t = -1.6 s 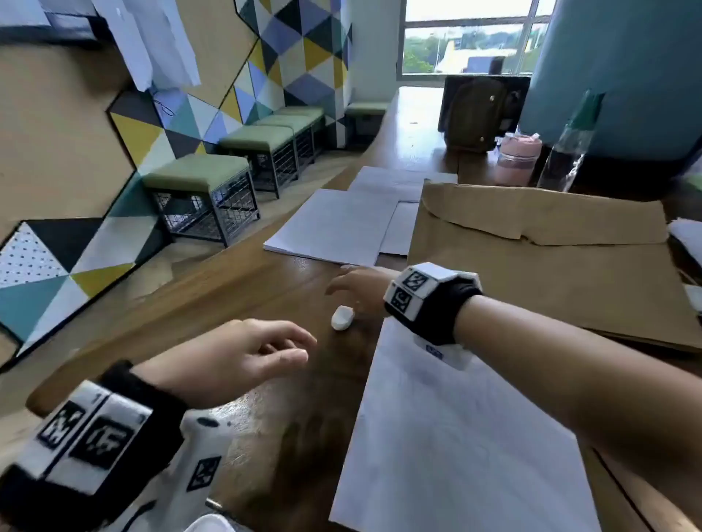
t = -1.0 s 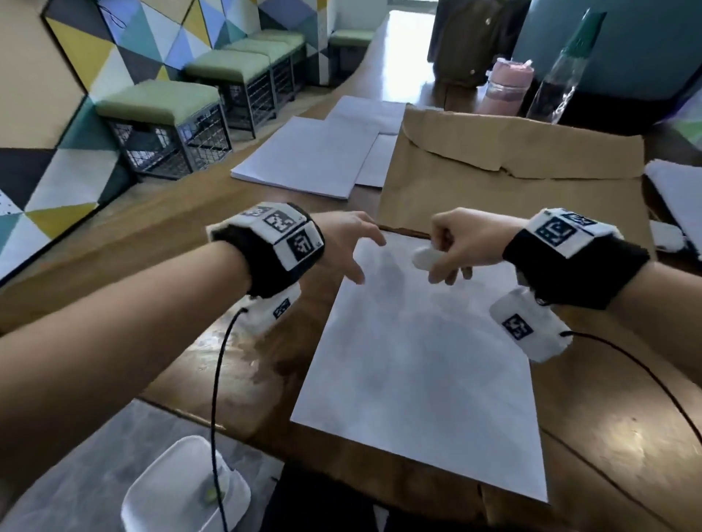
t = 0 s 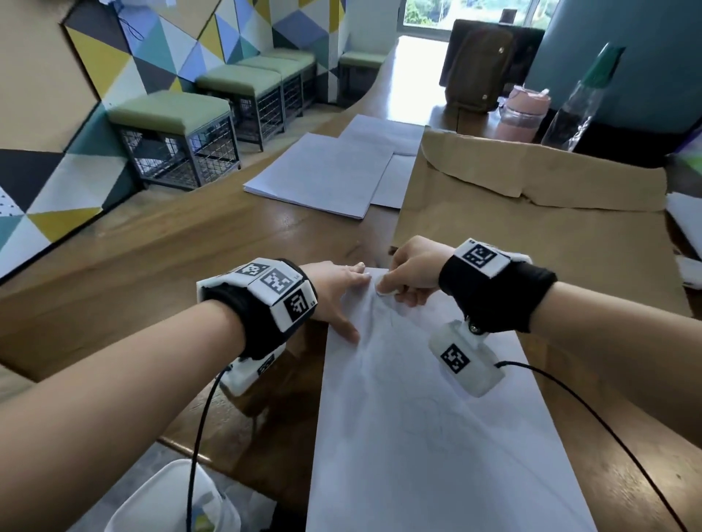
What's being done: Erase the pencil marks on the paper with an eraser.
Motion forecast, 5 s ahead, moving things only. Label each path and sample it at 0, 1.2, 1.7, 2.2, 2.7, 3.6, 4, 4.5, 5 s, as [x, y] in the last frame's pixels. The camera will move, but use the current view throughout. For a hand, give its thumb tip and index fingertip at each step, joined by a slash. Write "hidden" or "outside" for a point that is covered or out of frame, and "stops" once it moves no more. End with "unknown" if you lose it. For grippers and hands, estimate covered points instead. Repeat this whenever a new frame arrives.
small white eraser: [386, 287] [379, 314] [388, 282] [396, 318] [389, 315] [396, 295] [398, 300] [400, 342] [401, 343]
white paper sheet with pencil marks: [430, 400] [421, 384] [419, 381] [418, 385] [404, 389] [403, 389] [404, 391] [400, 397] [403, 397]
left hand: [362, 338]/[372, 268] [366, 340]/[374, 263] [366, 340]/[377, 264] [357, 347]/[381, 270] [367, 347]/[386, 266] [367, 350]/[387, 267] [365, 352]/[386, 268] [380, 353]/[389, 269] [378, 354]/[388, 268]
right hand: [382, 292]/[393, 291] [375, 315]/[395, 326] [382, 280]/[396, 288] [384, 311]/[407, 320] [380, 316]/[403, 318] [380, 290]/[401, 304] [382, 300]/[403, 311] [383, 338]/[408, 347] [386, 338]/[415, 343]

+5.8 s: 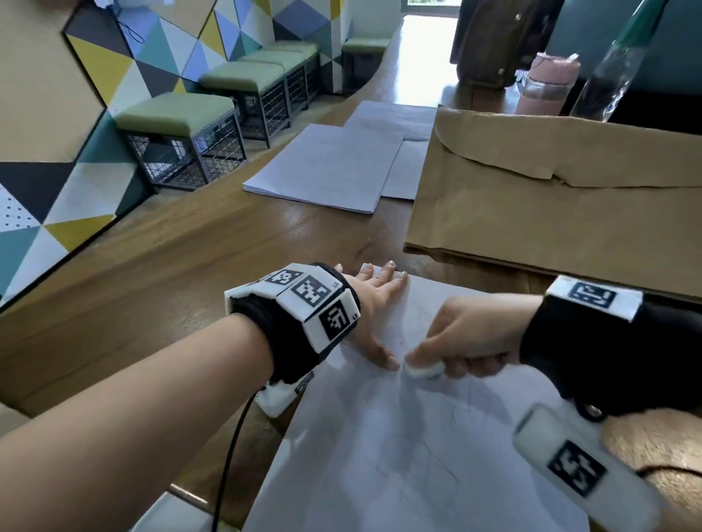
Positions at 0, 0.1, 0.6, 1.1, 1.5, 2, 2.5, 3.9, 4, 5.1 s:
small white eraser: [424, 369] [425, 336] [420, 294] [419, 307] [419, 303] [422, 325] [435, 352] [417, 281] [419, 307] [416, 291]
white paper sheet with pencil marks: [428, 419] [426, 419] [424, 415] [425, 416] [426, 415] [428, 414] [426, 413] [361, 390] [357, 394] [358, 399]
right hand: [405, 354]/[433, 368] [405, 332]/[440, 339] [407, 290]/[434, 297] [407, 302]/[434, 317] [406, 297]/[431, 311] [404, 315]/[435, 331] [414, 342]/[448, 353] [402, 287]/[408, 291] [400, 310]/[414, 314] [402, 293]/[410, 302]

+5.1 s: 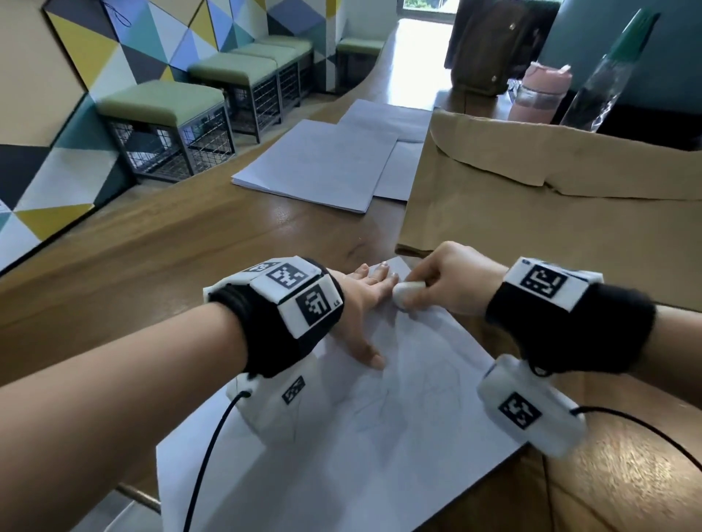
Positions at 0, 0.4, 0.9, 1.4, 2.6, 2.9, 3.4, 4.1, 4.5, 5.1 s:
small white eraser: [408, 294] [407, 294] [400, 319] [420, 342] [413, 305] [414, 350] [411, 301] [465, 286] [471, 287] [480, 287]
white paper sheet with pencil marks: [346, 404] [342, 394] [340, 397] [340, 397] [342, 393] [342, 394] [343, 392] [372, 403] [368, 419] [365, 405]
left hand: [383, 365]/[396, 268] [392, 362]/[403, 267] [397, 363]/[403, 264] [396, 363]/[401, 266] [395, 363]/[404, 267] [394, 364]/[402, 266] [394, 365]/[403, 267] [347, 289]/[333, 267] [440, 453]/[456, 364] [409, 359]/[368, 284]
right hand: [394, 296]/[402, 304] [396, 297]/[424, 314] [393, 321]/[422, 323] [402, 338]/[428, 344] [401, 302]/[425, 311] [402, 345]/[426, 356] [398, 301]/[425, 310] [465, 272]/[453, 297] [473, 270]/[468, 300] [475, 283]/[484, 300]

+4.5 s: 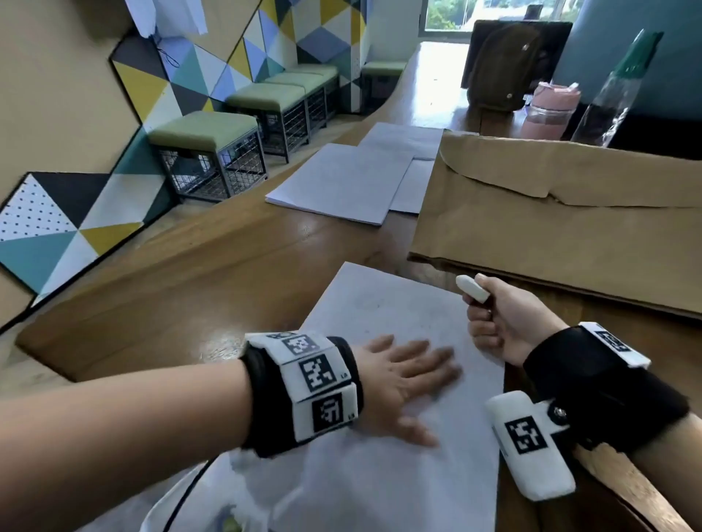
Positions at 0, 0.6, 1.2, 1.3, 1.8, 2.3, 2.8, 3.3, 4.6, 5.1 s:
small white eraser: [473, 289] [481, 288] [478, 289] [469, 292] [382, 276] [385, 297] [388, 340] [393, 301] [387, 302] [389, 335]
left hand: [440, 429]/[458, 356] [416, 351]/[382, 287] [361, 306]/[332, 261] [361, 316]/[360, 252] [353, 354]/[371, 270] [354, 359]/[384, 274] [352, 363]/[383, 275] [371, 355]/[387, 271] stops
right hand: [475, 274]/[470, 300] [477, 286]/[484, 300] [475, 284]/[481, 299] [468, 277]/[467, 301] [376, 275]/[395, 287] [375, 298]/[384, 311] [379, 337]/[391, 346] [378, 304]/[387, 312] [376, 304]/[387, 318] [374, 339]/[394, 346]

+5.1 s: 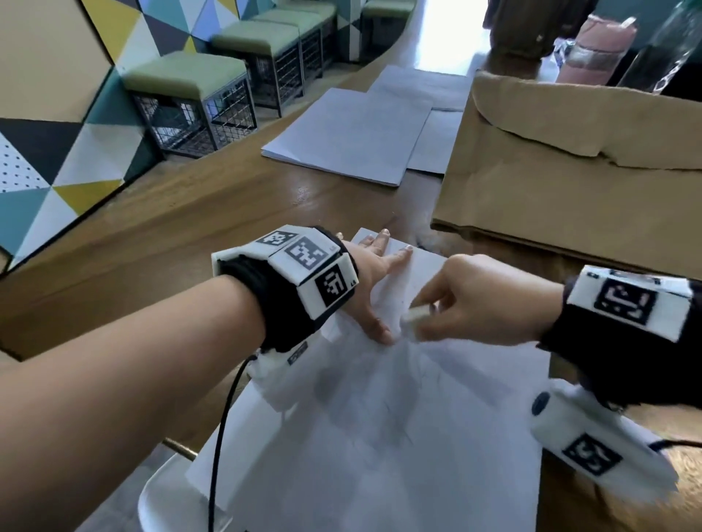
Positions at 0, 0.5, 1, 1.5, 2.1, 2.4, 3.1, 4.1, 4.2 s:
small white eraser: [418, 319] [423, 292] [430, 278] [423, 319] [418, 274] [437, 292] [552, 268] stops
white paper sheet with pencil marks: [395, 375] [392, 378] [389, 381] [385, 381] [388, 385] [396, 384] [404, 391] [404, 406] [402, 400]
left hand: [392, 340]/[409, 238] [399, 345]/[413, 240] [397, 345]/[419, 243] [395, 346]/[420, 244] [396, 344]/[402, 235] [405, 337]/[405, 235] [424, 350]/[395, 275] [487, 356]/[468, 292] [422, 308]/[375, 266]
right hand: [399, 323]/[423, 332] [406, 296]/[421, 301] [414, 281]/[426, 292] [406, 324]/[433, 345] [409, 281]/[421, 284] [422, 297]/[438, 309] [557, 266]/[542, 280] stops

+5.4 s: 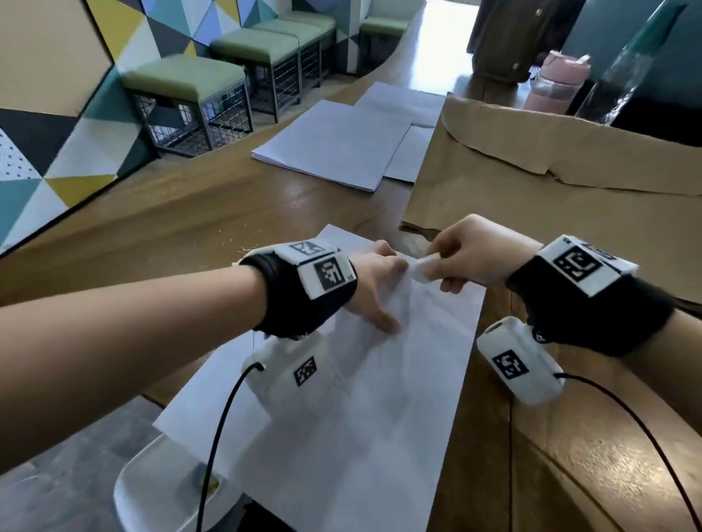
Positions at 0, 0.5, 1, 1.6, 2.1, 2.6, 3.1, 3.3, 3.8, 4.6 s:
small white eraser: [424, 269] [419, 274] [409, 295] [415, 294] [422, 318] [421, 274] [422, 277] [424, 306] [425, 269] [427, 265]
left hand: [401, 330]/[406, 263] [406, 333]/[403, 249] [406, 333]/[401, 248] [405, 336]/[400, 248] [404, 336]/[402, 249] [404, 337]/[403, 249] [405, 335]/[404, 248] [406, 335]/[405, 248] [405, 338]/[404, 248] [422, 332]/[412, 252]
right hand: [411, 269]/[419, 272] [405, 274]/[416, 280] [399, 295]/[411, 301] [398, 296]/[409, 310] [409, 317]/[409, 318] [410, 284]/[415, 288] [405, 283]/[414, 293] [413, 305]/[409, 304] [415, 273]/[417, 275] [421, 269]/[420, 268]

